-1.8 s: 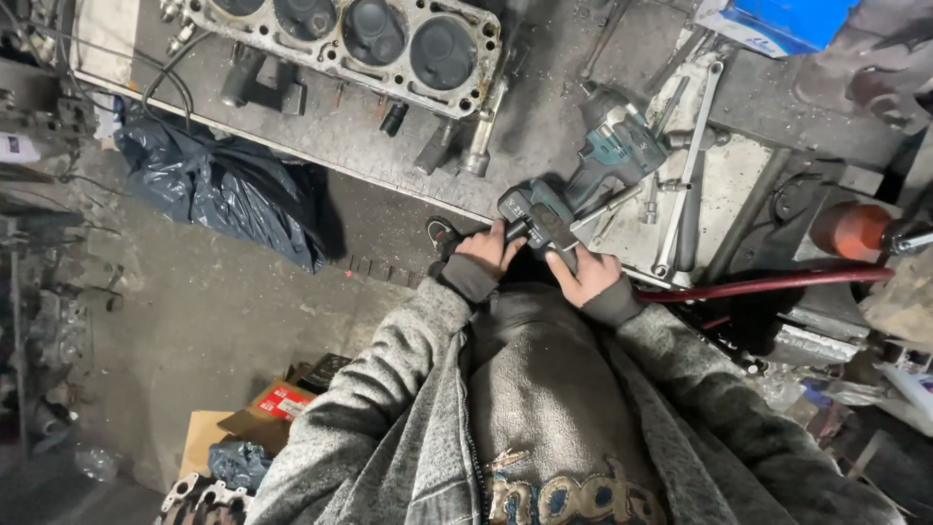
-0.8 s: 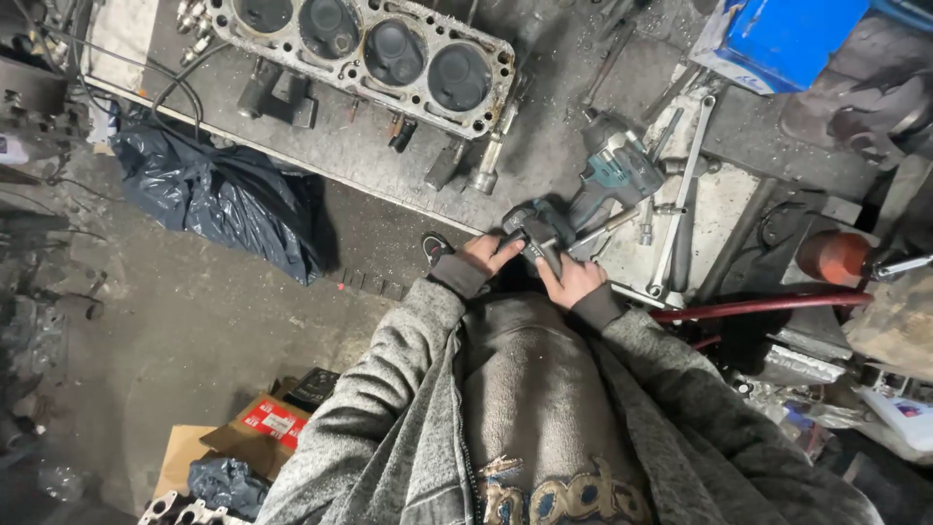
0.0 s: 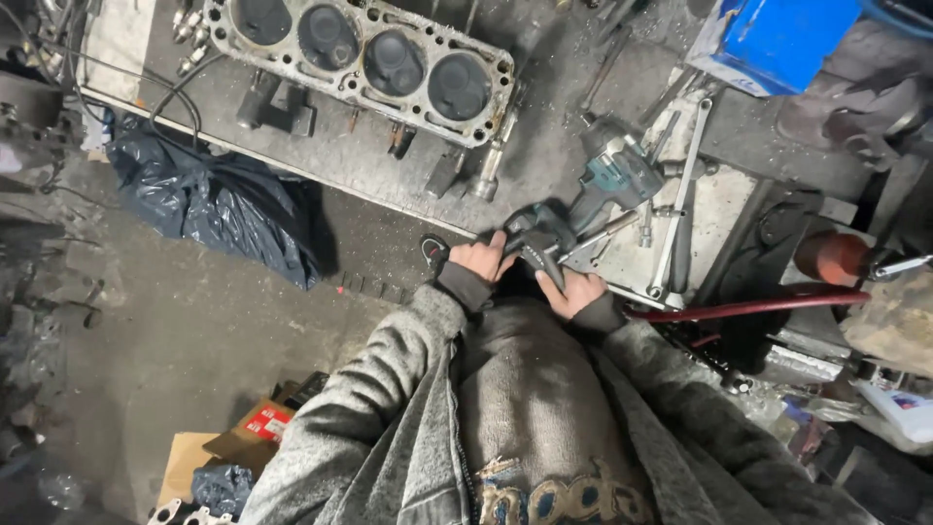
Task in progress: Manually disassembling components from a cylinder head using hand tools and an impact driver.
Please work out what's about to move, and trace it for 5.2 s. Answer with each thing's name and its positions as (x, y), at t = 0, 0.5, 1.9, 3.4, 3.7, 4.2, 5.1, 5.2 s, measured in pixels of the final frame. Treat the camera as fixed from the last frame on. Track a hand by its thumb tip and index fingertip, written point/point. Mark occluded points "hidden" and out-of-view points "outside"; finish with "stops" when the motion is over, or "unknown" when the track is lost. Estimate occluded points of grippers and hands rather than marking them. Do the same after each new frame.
steel hammer: (544, 258) (560, 240) (540, 253) (541, 252) (547, 250) (538, 248) (541, 235) (552, 241)
left hand: (520, 254)/(503, 240) (502, 250)/(504, 236) (521, 251)/(513, 269) (496, 247)/(496, 237) (497, 250)/(499, 231) (519, 246)/(501, 231) (509, 236)/(518, 229) (511, 226)/(514, 249)
right hand: (547, 275)/(562, 277) (552, 264)/(560, 265) (543, 274)/(559, 274) (541, 267)/(558, 271) (536, 261)/(552, 271) (539, 262)/(557, 269) (542, 256)/(560, 263) (540, 256)/(555, 256)

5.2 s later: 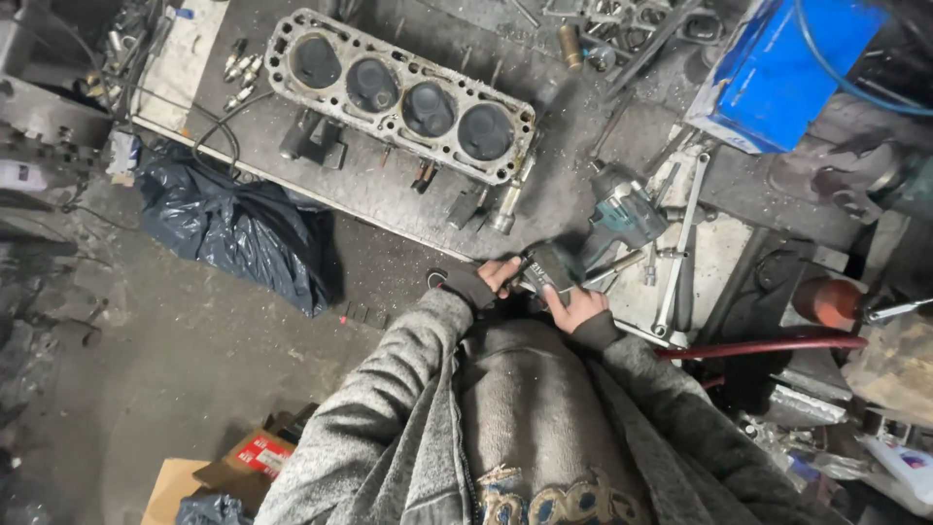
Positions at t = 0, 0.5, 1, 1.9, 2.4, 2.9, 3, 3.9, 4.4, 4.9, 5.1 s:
dark deep socket: (520, 267) (517, 280) (543, 308) (563, 337) (527, 301) (529, 279) (524, 279) (520, 282) (513, 286) (551, 308) (546, 304)
steel hammer: (553, 271) (610, 277) (615, 290) (625, 283) (624, 263) (645, 335) (573, 293) (609, 346) (605, 254) (612, 263) (607, 263)
left hand: (513, 257)/(515, 279) (519, 295)/(516, 264) (546, 328)/(551, 291) (568, 359)/(580, 316) (540, 310)/(523, 283) (530, 288)/(526, 277) (534, 291)/(528, 274) (507, 280)/(527, 296) (538, 286)/(523, 263) (569, 319)/(565, 289) (566, 317)/(561, 287)
right hand: (541, 285)/(555, 285) (588, 292)/(593, 297) (594, 302)/(601, 296) (605, 294)/(613, 289) (606, 289)/(620, 281) (595, 335)/(582, 333) (575, 330)/(573, 316) (564, 342)/(573, 319) (593, 282)/(609, 287) (597, 299)/(625, 285) (595, 300)/(621, 286)

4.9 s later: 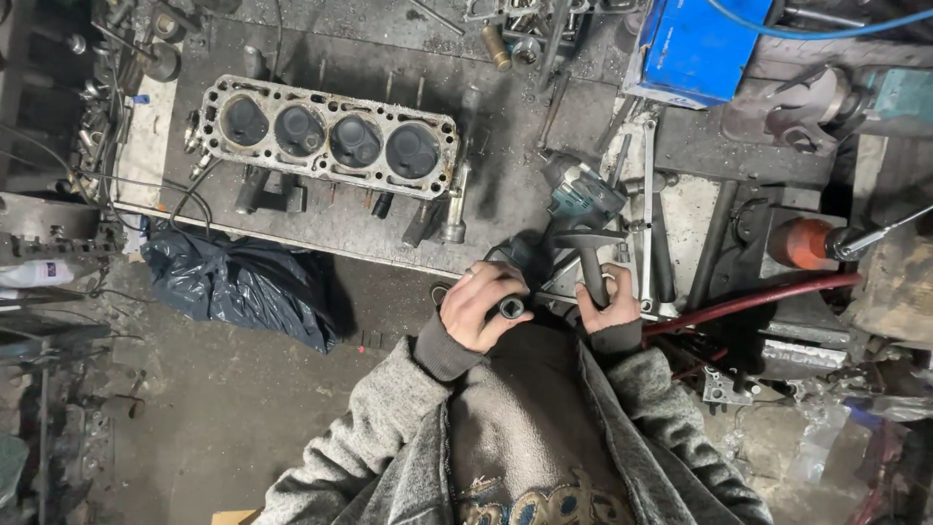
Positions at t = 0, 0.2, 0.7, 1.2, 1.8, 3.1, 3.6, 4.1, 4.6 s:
dark deep socket: (510, 308) (504, 305) (483, 304) (440, 292) (379, 307) (335, 305) (327, 294) (239, 312) (222, 382)
steel hammer: (588, 248) (582, 249) (576, 248) (531, 232) (513, 249) hidden hidden hidden hidden
thin steel rod: (437, 17) (437, 17) (437, 17) (437, 17) (437, 17) outside outside (273, 262) (153, 403)
teal cordless impact driver: (570, 213) (570, 213) (570, 213) (570, 216) (563, 217) hidden hidden (529, 227) (529, 227)
left hand: (530, 315)/(520, 286) (526, 314)/(514, 285) (503, 317)/(490, 286) (453, 303)/(444, 282) (400, 321)/(388, 301) (344, 303)/(333, 296) (338, 293)/(328, 282) (255, 316)/(233, 291) (242, 392)/(219, 363)
right hand: (580, 286)/(606, 267) (577, 288)/(600, 269) (566, 286)/(589, 268) (533, 267)/(547, 252) (511, 249)/(528, 236) outside (446, 8)/outside (307, 246)/(279, 236) (172, 416)/(141, 395)

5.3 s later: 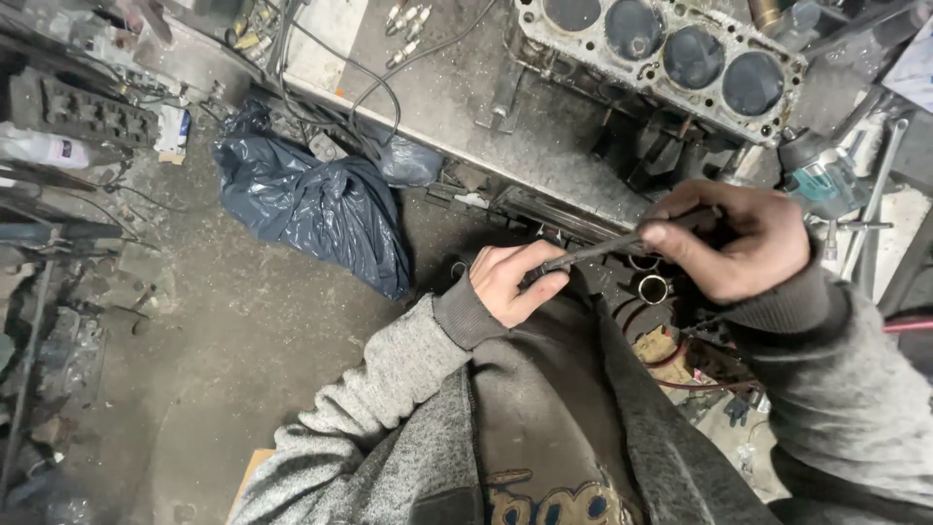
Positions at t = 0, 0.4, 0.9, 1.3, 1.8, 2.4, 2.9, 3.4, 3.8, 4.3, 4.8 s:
dark deep socket: (536, 274) (550, 232) (568, 151) (561, 150) (569, 121) (557, 151) (564, 134) (549, 148) (484, 87) (433, 85) (434, 98)
thin steel rod: (630, 239) (647, 196) (582, 191) hidden hidden hidden hidden hidden (554, 139) (529, 182) (510, 208)
left hand: (565, 282)/(563, 261) (550, 250)/(562, 199) (571, 190)/(576, 141) (558, 159)/(569, 124) (573, 135)/(568, 101) (559, 153)/(554, 121) (568, 140)/(560, 109) (550, 158)/(542, 132) (497, 96)/(476, 82) (408, 50)/(428, 51) (405, 57)/(427, 59)
right hand: (650, 238)/(656, 227) (651, 202)/(660, 191) (546, 198)/(551, 183) (549, 151)/(561, 127) (560, 144)/(567, 128) (548, 161)/(558, 140) (552, 151)/(561, 134) (543, 164)/(552, 148) (536, 159)/(544, 151) (516, 189)/(493, 181) (507, 207)/(484, 202)

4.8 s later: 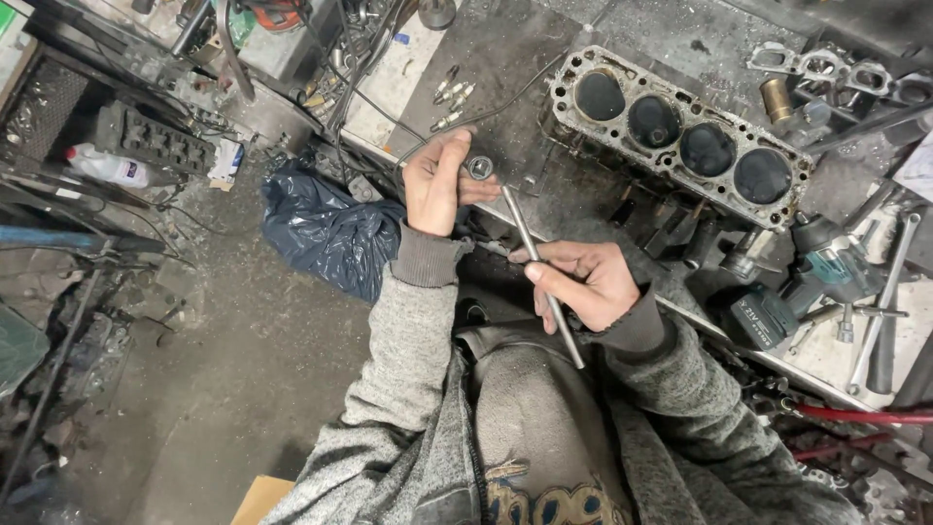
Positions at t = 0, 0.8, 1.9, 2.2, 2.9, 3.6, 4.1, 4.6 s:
dark deep socket: (478, 168) (559, 184) (580, 207) (581, 207) (579, 203) (567, 229) (564, 238) (568, 229)
thin steel rod: (542, 276) (569, 217) hidden hidden hidden hidden hidden hidden
left hand: (458, 134)/(475, 134) (559, 211)/(534, 134) (583, 221)/(579, 197) (584, 221)/(582, 198) (579, 215)/(574, 190) (569, 233)/(567, 212) (569, 245)/(562, 225) (580, 235)/(572, 217)
right hand: (536, 269)/(515, 262) (556, 225)/(564, 212) (569, 225)/(574, 216) (570, 228)/(577, 218) (564, 224)/(569, 215) (556, 237)/(556, 227) (541, 249)/(546, 239) (549, 243)/(553, 238)

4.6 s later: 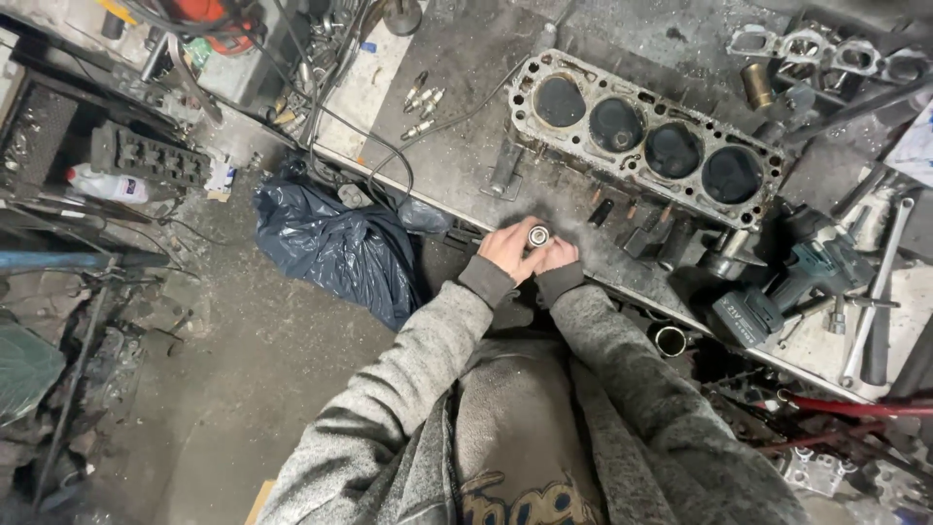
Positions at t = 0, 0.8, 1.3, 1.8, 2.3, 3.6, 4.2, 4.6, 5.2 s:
dark deep socket: (538, 236) (550, 232) (544, 235) (549, 232) (454, 176) (433, 211) (457, 243) (471, 245) (483, 262)
thin steel rod: hidden hidden hidden hidden (494, 241) (471, 258) (495, 249) (494, 236) (512, 245)
left hand: (550, 243)/(542, 224) (553, 238)/(546, 215) (553, 247)/(543, 225) (553, 240)/(541, 215) (467, 168)/(479, 184) (412, 193)/(447, 200) (429, 222)/(448, 207) (440, 211)/(460, 256) (453, 225)/(470, 268)
right hand: (530, 245)/(535, 240) (538, 240)/(543, 239) (539, 249)/(542, 248) (542, 244)/(545, 243) (517, 276)/(513, 273) (457, 262)/(464, 223) (479, 267)/(482, 245) (476, 273)/(489, 230) (480, 288)/(497, 238)

